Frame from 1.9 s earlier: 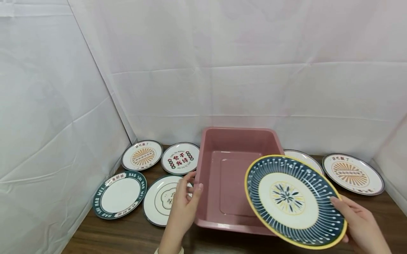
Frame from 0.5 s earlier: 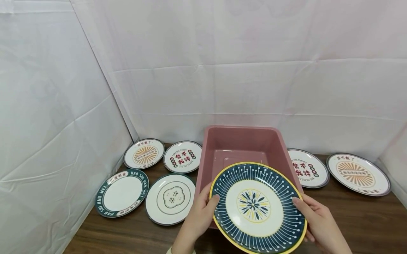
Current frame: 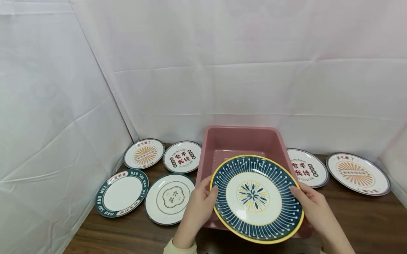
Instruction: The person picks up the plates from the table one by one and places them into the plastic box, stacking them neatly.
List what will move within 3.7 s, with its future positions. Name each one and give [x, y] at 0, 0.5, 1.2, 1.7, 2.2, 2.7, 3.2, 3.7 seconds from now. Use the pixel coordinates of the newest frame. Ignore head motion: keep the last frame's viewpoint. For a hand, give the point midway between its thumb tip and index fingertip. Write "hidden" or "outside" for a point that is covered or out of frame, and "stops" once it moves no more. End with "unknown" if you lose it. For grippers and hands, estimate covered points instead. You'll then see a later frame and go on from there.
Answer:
blue patterned plate with yellow rim: [257, 199] [251, 163] [248, 159] [246, 166] [245, 172] [244, 176] stops
left hand: [218, 177] [216, 150] [215, 149] [216, 156] [219, 161] [219, 164] [220, 166] [221, 167]
right hand: [289, 180] [282, 152] [274, 153] [276, 158] [273, 164] [271, 169] stops

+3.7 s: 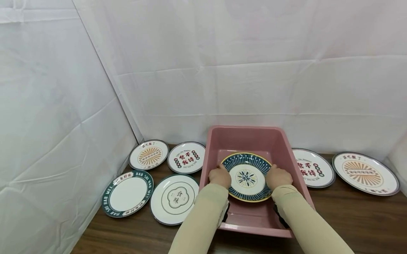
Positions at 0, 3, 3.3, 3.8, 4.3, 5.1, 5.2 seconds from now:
white plate with orange sunburst: [366, 174] [366, 174] [369, 173] [375, 172] [380, 171] [287, 166] [280, 167]
left hand: [224, 167] [195, 173] [196, 175] [196, 178] [198, 179] [231, 160] [234, 159]

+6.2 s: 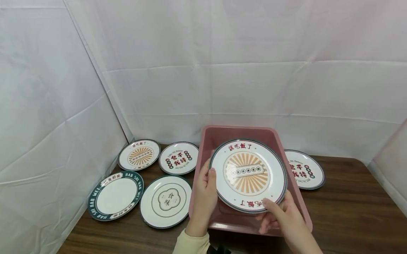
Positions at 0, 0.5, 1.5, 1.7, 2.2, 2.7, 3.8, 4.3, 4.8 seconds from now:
white plate with orange sunburst: [248, 175] [247, 178] [250, 177] [250, 171] [245, 150] [243, 145] [242, 170] [242, 174] [242, 176]
left hand: [214, 159] [214, 162] [217, 156] [217, 152] [215, 136] [216, 135] [218, 160] [219, 166] [220, 170]
right hand: [265, 191] [280, 169] [279, 164] [279, 159] [275, 142] [271, 138] [266, 162] [266, 166] [266, 169]

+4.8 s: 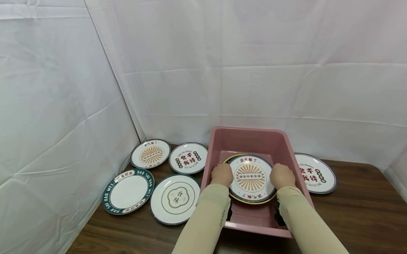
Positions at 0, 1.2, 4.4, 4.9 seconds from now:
left hand: [228, 171] [230, 173] [208, 175] [208, 175]

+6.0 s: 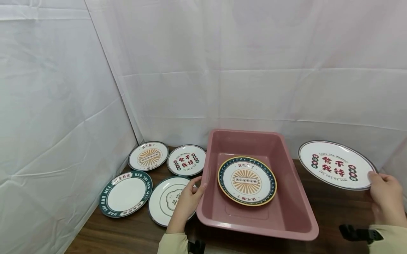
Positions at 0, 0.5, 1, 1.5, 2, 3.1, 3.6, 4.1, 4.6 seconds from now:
white plate with red Chinese characters: [336, 166] [323, 165] [289, 167] [269, 173] [257, 173] [249, 165] [248, 175] [248, 179] [247, 180]
left hand: [206, 178] [205, 177] [216, 164] [228, 156] [226, 154] [222, 155] [223, 163] [224, 166] [225, 169]
right hand: [364, 172] [352, 167] [318, 166] [297, 169] [286, 166] [272, 160] [272, 168] [271, 171] [270, 176]

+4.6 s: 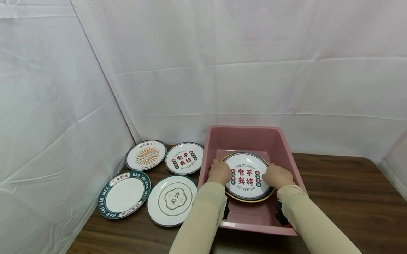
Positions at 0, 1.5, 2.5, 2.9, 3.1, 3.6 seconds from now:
left hand: [224, 166] [230, 177] stops

